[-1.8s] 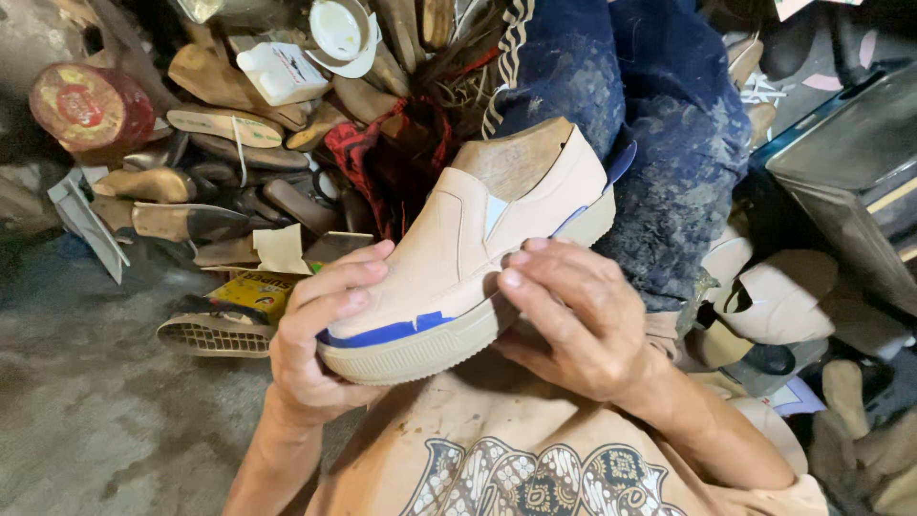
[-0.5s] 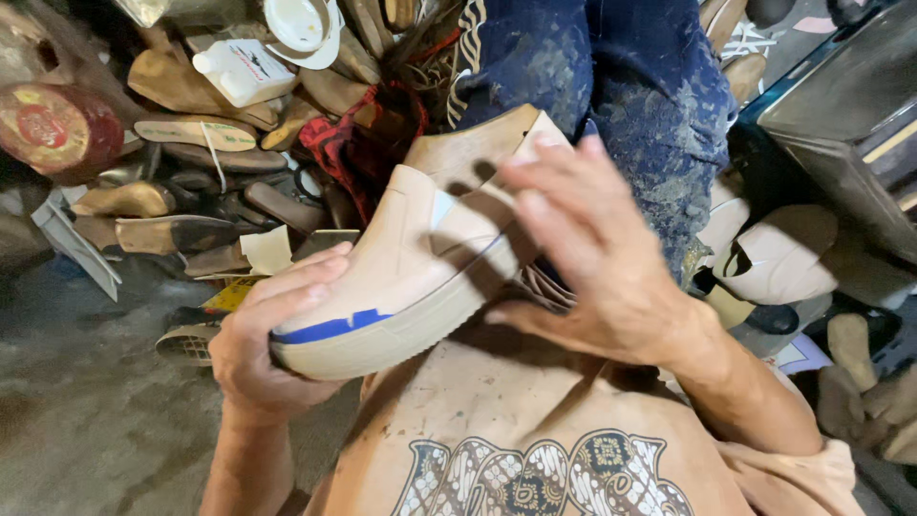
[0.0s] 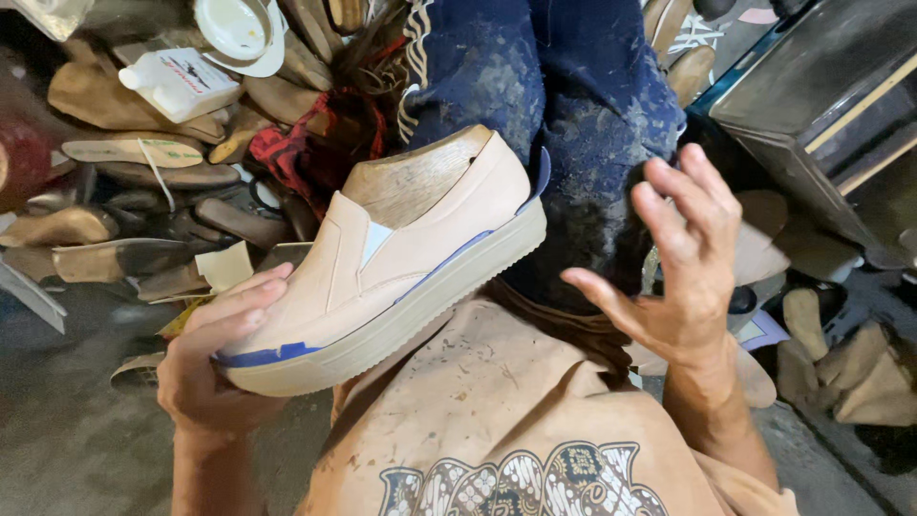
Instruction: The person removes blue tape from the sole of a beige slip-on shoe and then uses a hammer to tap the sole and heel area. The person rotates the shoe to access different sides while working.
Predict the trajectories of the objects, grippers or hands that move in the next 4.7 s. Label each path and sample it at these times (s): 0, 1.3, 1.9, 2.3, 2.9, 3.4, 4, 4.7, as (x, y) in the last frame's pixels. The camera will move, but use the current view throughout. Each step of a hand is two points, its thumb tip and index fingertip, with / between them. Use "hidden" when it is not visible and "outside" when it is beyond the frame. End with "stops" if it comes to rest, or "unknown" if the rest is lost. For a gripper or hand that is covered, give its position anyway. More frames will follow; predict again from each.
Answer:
beige slip-on shoe on wooden last: (394, 265) (370, 277) (518, 405) (518, 409) (523, 397) (440, 348) (426, 310) (423, 291)
blue tape strip: (287, 351) (255, 355) outside (562, 490) (552, 430) (545, 389) (488, 336) (719, 184)
left hand: (307, 368)/(251, 334) (307, 383)/(240, 337) (513, 481)/(530, 458) (498, 468)/(493, 416) (509, 476)/(523, 425) (405, 478)/(376, 401) (390, 438)/(358, 385) (351, 411)/(330, 368)
right hand: (566, 276)/(643, 198) (480, 288)/(486, 139) outside/(560, 479) outside outside/(586, 501) (734, 403)/(717, 382) (497, 407)/(500, 320) (865, 141)/(835, 145)

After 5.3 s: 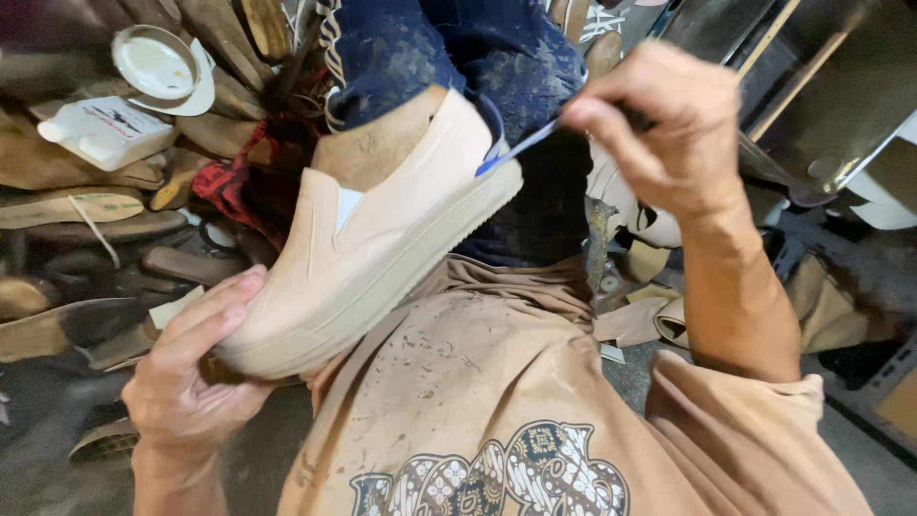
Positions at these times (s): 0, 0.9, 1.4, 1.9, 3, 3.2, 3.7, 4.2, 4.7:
beige slip-on shoe on wooden last: (372, 241) (368, 220) (385, 227) (412, 289) (517, 310) (466, 296) (385, 227) (371, 235) (364, 239)
blue tape strip: (523, 145) (915, 35) hidden hidden hidden hidden hidden hidden hidden
left hand: (287, 359)/(247, 326) (421, 243)/(457, 168) (308, 330)/(258, 245) (398, 417)/(337, 333) (553, 513)/(522, 374) (462, 428)/(426, 348) (296, 347)/(258, 281) (295, 375)/(256, 288) (309, 377)/(265, 291)
right hand: (556, 132)/(568, 134) (781, 22)/(813, 55) unknown

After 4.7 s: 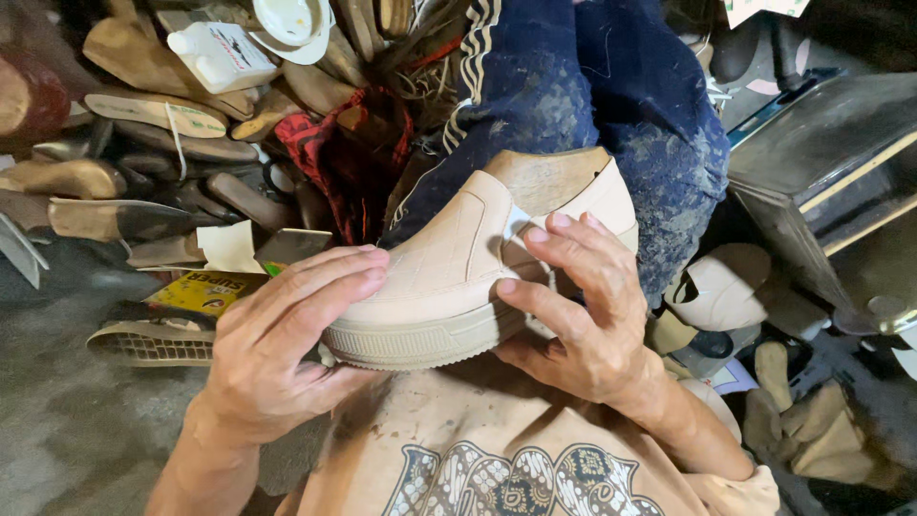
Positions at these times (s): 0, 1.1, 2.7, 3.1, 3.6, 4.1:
beige slip-on shoe on wooden last: (473, 261) (469, 245) (523, 174) (583, 174) (580, 188) (578, 170)
cobbler's hammer: hidden hidden hidden (752, 333) (708, 426) (596, 343)
left hand: (393, 373)/(377, 283) (347, 291)/(334, 245) (512, 167)/(484, 133) (604, 184)/(539, 118) (605, 194)/(535, 124) (586, 148)/(559, 107)
right hand: (495, 347)/(516, 295) (580, 306)/(640, 249) unknown

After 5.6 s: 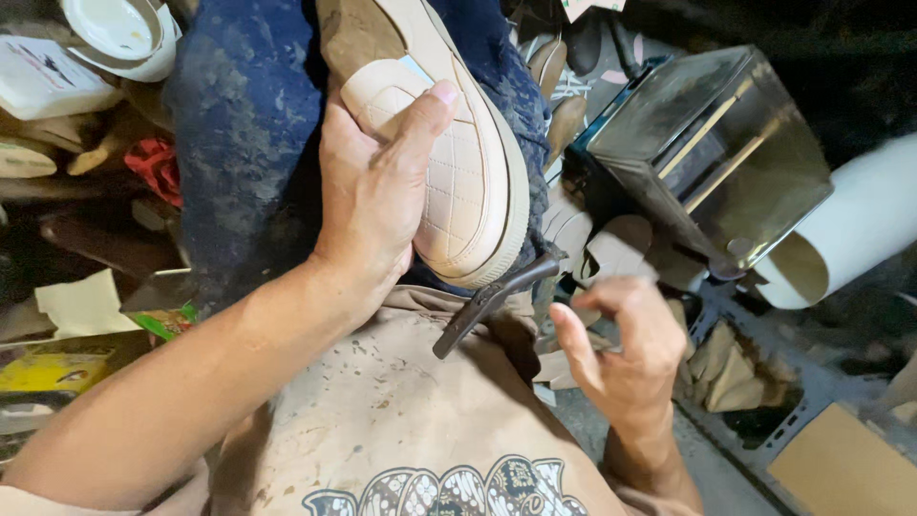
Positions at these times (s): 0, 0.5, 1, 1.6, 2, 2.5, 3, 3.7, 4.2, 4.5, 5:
beige slip-on shoe on wooden last: (437, 143) (449, 142) (453, 145) (448, 121) (439, 115) (434, 128) (436, 124) (426, 133) (427, 127) (420, 132) (426, 125)
cobbler's hammer: (502, 294) (677, 356) (652, 353) (600, 370) (611, 359) (616, 356) (613, 348) (620, 324) (610, 320) (615, 283) (619, 311)
left hand: (446, 98)/(411, 74) (464, 96)/(403, 63) (468, 97)/(375, 48) (461, 97)/(390, 60) (458, 104)/(382, 58) (445, 113)/(394, 83) (448, 121)/(392, 88) (439, 133)/(386, 97) (443, 137)/(389, 104) (440, 144)/(386, 108) (442, 141)/(387, 99)
right hand: (544, 318)/(583, 299) (618, 347)/(626, 333) (613, 351)/(627, 296) (545, 326)/(566, 294) (544, 308)/(556, 275) (542, 317)/(546, 280) (543, 309)/(551, 276) (540, 302)/(541, 274) (533, 289)/(537, 260) (518, 261)/(523, 244) (546, 280)/(556, 250)

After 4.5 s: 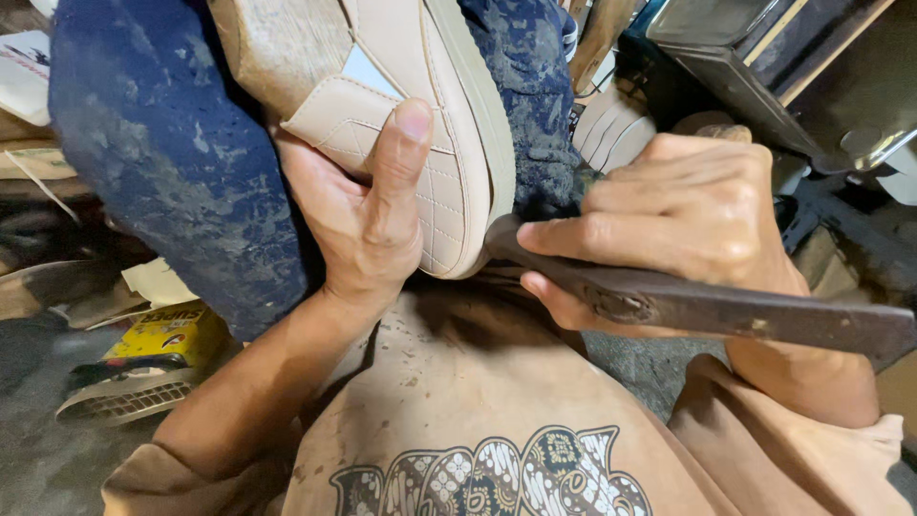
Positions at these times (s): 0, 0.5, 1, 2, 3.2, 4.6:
beige slip-on shoe on wooden last: (387, 115) (390, 105) (387, 93) (381, 87) (384, 82) (405, 113)
cobbler's hammer: (652, 301) (662, 321) (649, 300) (645, 282) (666, 262) (646, 258)
left hand: (411, 131)/(340, 87) (411, 129)/(337, 76) (410, 120)/(331, 72) (408, 135)/(293, 62) (413, 146)/(300, 65) (439, 188)/(283, 75)
right hand: (522, 279)/(531, 248) (567, 284)/(580, 240) (563, 274)/(564, 229) (529, 271)/(532, 225) (556, 239)/(560, 191) (537, 239)/(540, 208)

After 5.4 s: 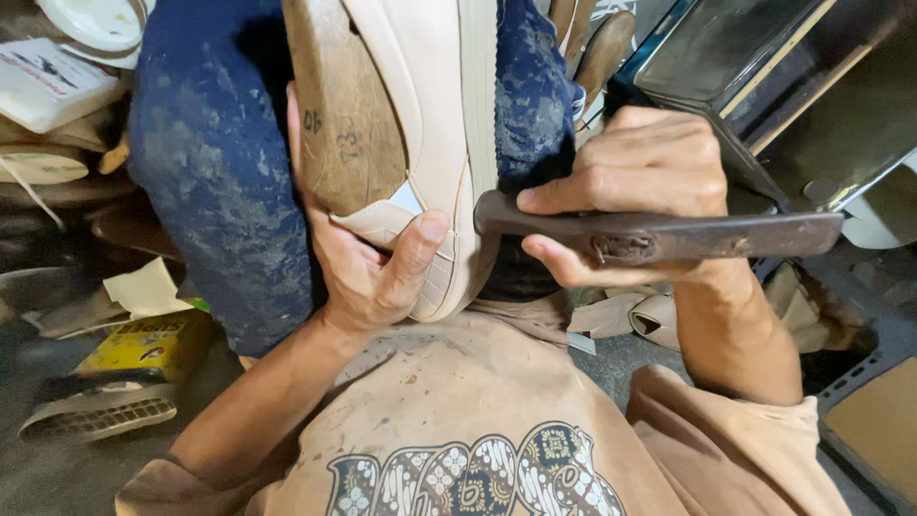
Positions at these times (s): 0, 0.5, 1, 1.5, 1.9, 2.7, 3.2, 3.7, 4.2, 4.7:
beige slip-on shoe on wooden last: (408, 151) (433, 209) (429, 197) (421, 224) (431, 206) (432, 183) (435, 229) (440, 208) stops
cobbler's hammer: (638, 239) (692, 316) (577, 309) (609, 279) (596, 293) (610, 233) (679, 263) (618, 278) (661, 244) (696, 170)
left hand: (437, 225)/(303, 118) (423, 283)/(303, 137) (407, 181)/(331, 86) (411, 205)/(339, 114) (423, 191)/(345, 82) (426, 174)/(352, 73) (433, 213)/(377, 102) (440, 215)/(377, 106) (443, 221)/(388, 111) (443, 225)/(391, 112)
right hand: (524, 241)/(528, 210) (591, 306)/(589, 260) (514, 285)/(525, 252) (513, 295)/(521, 255) (519, 263)/(533, 233) (516, 212)/(532, 180) (574, 241)/(584, 200) (545, 231)/(563, 204) (561, 211)/(575, 175) (559, 180)/(566, 143)

